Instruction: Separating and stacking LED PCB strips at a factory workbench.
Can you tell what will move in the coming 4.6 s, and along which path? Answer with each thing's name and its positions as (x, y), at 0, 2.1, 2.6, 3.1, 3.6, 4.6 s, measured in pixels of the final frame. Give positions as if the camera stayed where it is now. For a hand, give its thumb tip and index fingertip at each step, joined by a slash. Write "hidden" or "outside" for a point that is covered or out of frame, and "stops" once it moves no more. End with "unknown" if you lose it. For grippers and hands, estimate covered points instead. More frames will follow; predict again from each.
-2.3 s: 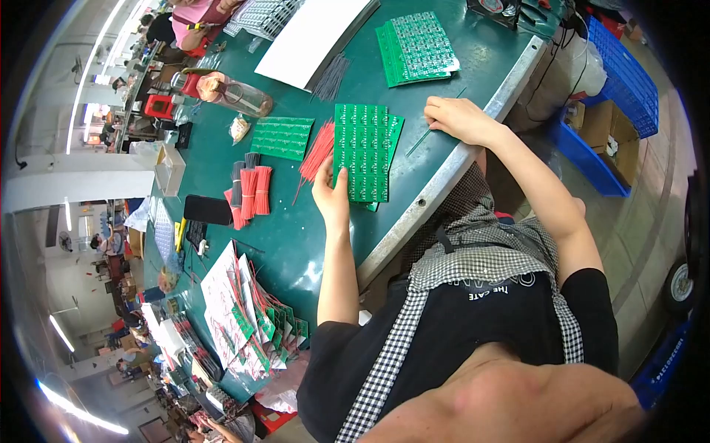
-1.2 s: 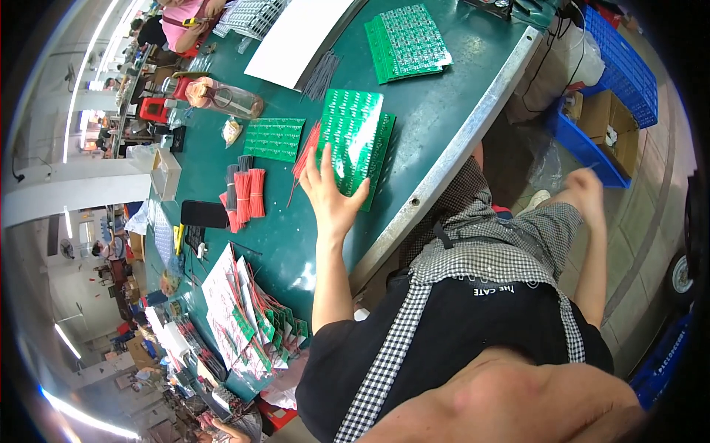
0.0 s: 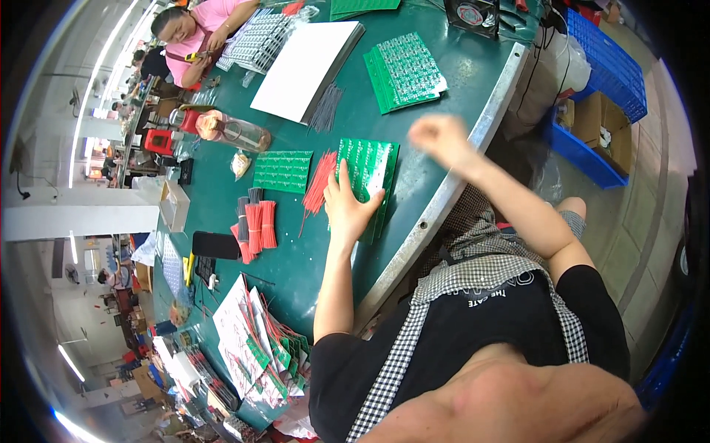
green PCB panel: (364, 177) (490, 178) (490, 174) (493, 174) (500, 173) (519, 207)
left hand: (380, 193)/(340, 160) (467, 168)/(465, 138) (459, 165)/(465, 140) (460, 163)/(470, 141) (471, 165)/(482, 146) (498, 178)/(495, 151)
right hand: (412, 134)/(412, 134) (500, 168)/(497, 161) (498, 163)/(491, 155) (498, 160)/(487, 152) (501, 156)/(493, 148) (523, 201)/(508, 193)

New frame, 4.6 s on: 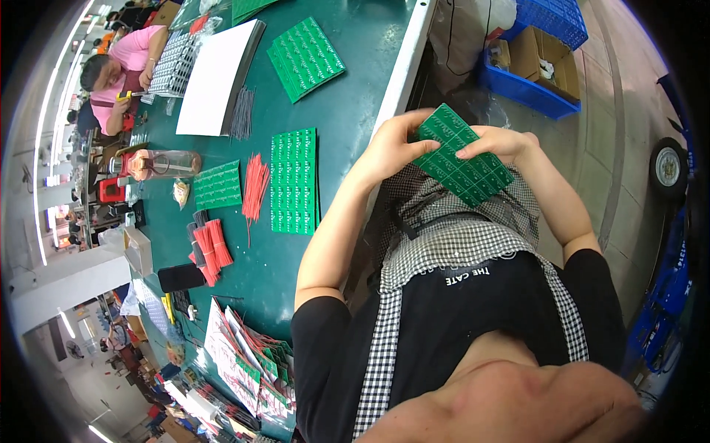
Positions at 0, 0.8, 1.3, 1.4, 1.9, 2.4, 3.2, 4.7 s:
green PCB panel: (461, 156) (436, 119) (436, 119) stops
left hand: (428, 132)/(418, 105) (399, 125)/(394, 112) (407, 121)/(395, 89) (406, 120)/(395, 90) (404, 117)/(395, 89) (405, 119)/(394, 89) (402, 120)/(392, 91) (400, 117)/(404, 89)
right hand: (464, 149)/(448, 144) (442, 108)/(433, 103) (442, 108)/(434, 102) (441, 107)/(433, 102) (436, 105)/(428, 100) (439, 108)/(431, 102) (435, 108)/(425, 101) (430, 110)/(420, 98)

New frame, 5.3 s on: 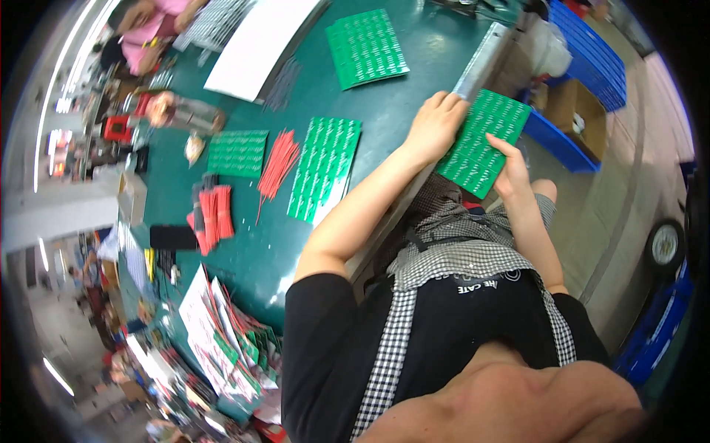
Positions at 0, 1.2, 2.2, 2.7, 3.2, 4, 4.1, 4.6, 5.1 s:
green PCB panel: (483, 143) (483, 145) (464, 149) (460, 149) (473, 139) (480, 144) stops
left hand: (457, 120)/(465, 101) (467, 111)/(475, 89) (454, 114)/(464, 92) (450, 112)/(458, 91) (466, 101)/(473, 82) (480, 102)/(482, 79) (485, 103)/(488, 81) stops
right hand: (487, 133)/(477, 125) (482, 144)/(477, 125) (464, 150)/(459, 139) (459, 141)/(458, 135) (479, 111)/(493, 101) (489, 99)/(500, 91) (501, 87)/(504, 87) (505, 74)/(495, 89) (508, 76)/(494, 89)

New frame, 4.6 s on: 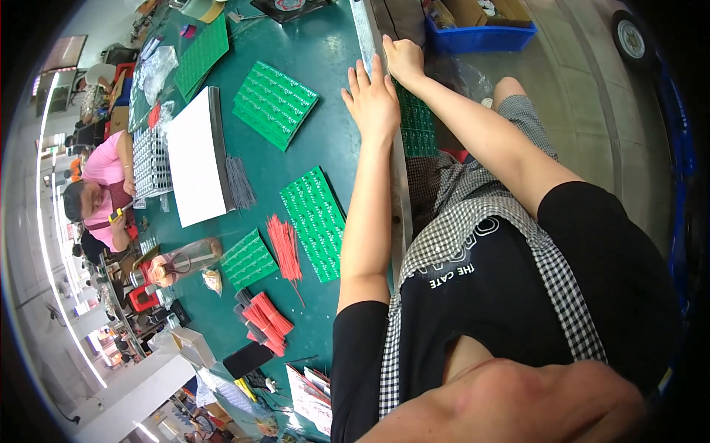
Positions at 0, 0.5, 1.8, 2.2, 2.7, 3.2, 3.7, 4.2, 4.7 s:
green PCB panel: (413, 110) (413, 105) (413, 120) (413, 118) (410, 117) (410, 125) (400, 133) (444, 116) (452, 129)
left hand: (388, 77)/(374, 56) (391, 76)/(377, 55) (387, 124)/(361, 114) (387, 128)/(365, 112) (372, 106)/(362, 92) (375, 84)/(364, 65) (377, 84)/(364, 64) (423, 95)/(422, 115) (429, 104)/(433, 124)
right hand: (384, 36)/(389, 54) (389, 35)/(389, 55) (377, 61)/(389, 73) (376, 57)/(385, 69) (374, 53)/(386, 68) (379, 56)/(384, 75) (383, 54)/(381, 71) (399, 37)/(410, 59) (396, 47)/(415, 69)

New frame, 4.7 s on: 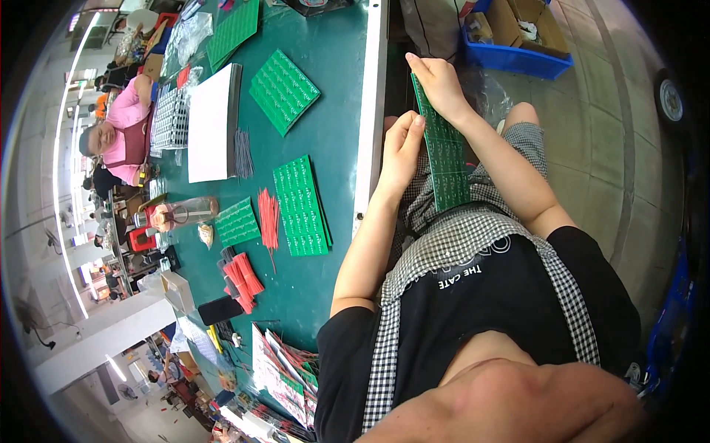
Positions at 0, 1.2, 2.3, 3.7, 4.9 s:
green PCB panel: (444, 144) (440, 144) (439, 131) (429, 127) (405, 102)
left hand: (421, 116)/(423, 135) (416, 114)/(420, 129) (417, 140)/(414, 147) (403, 139)/(405, 146) (375, 131)/(356, 113)
right hand: (405, 54)/(422, 79) (397, 62)/(409, 82) (403, 55)/(422, 72) (413, 52)/(423, 50) (406, 89)/(401, 86)

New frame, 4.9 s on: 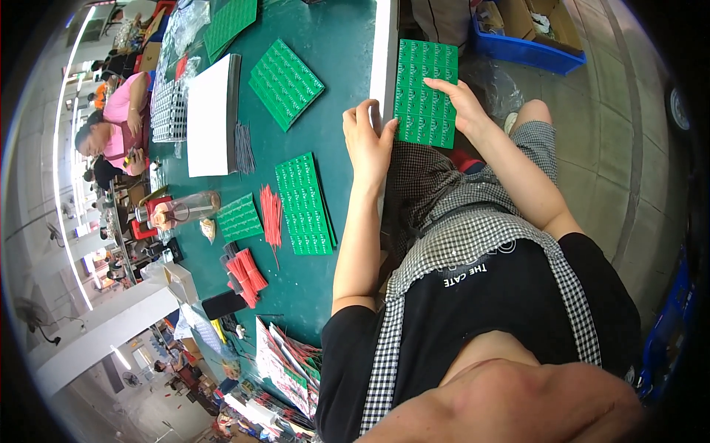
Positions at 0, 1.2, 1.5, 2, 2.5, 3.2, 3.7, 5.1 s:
green PCB panel: (426, 93) (425, 93) (420, 86) (426, 89) (437, 89) (449, 116) (444, 92) (405, 64)
left hand: (393, 123)/(373, 103) (387, 126)/(376, 105) (390, 125)/(378, 104) (392, 120)/(378, 99) (392, 115)/(391, 109) (409, 97)/(416, 105) (410, 138)/(408, 137) (396, 107)/(373, 89)
right hand: (428, 79)/(421, 75) (422, 77)/(418, 74) (416, 74)/(409, 70) (417, 91)/(406, 87) (444, 99)/(430, 89) unknown

